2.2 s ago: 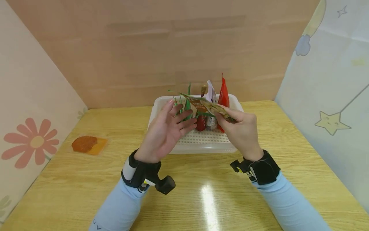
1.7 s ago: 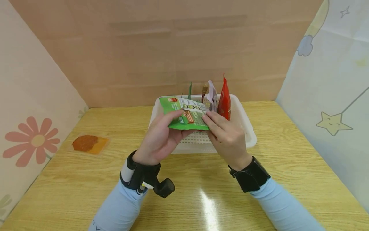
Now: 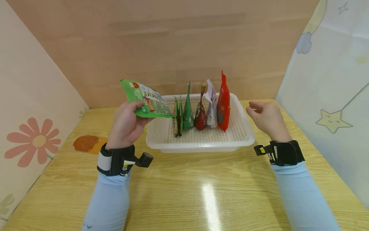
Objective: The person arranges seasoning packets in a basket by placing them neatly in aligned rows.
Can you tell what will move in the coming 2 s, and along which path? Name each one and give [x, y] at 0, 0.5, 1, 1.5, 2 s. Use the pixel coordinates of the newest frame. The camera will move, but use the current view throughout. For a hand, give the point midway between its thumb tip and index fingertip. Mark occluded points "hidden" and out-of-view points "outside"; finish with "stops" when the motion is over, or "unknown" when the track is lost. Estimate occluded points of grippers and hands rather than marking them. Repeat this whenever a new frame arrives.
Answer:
green and brown soup mix packet: [147, 101] [151, 104] [163, 108] [170, 113] hidden
left hand: [143, 94] [149, 98] [163, 101] [174, 109] unknown
right hand: [252, 105] [248, 113] [246, 115] [246, 116] unknown

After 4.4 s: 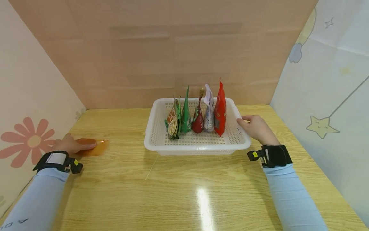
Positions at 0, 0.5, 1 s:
clear pouch of orange powder: [89, 146] [93, 125] [129, 103]
left hand: [83, 145] [86, 124] [124, 102]

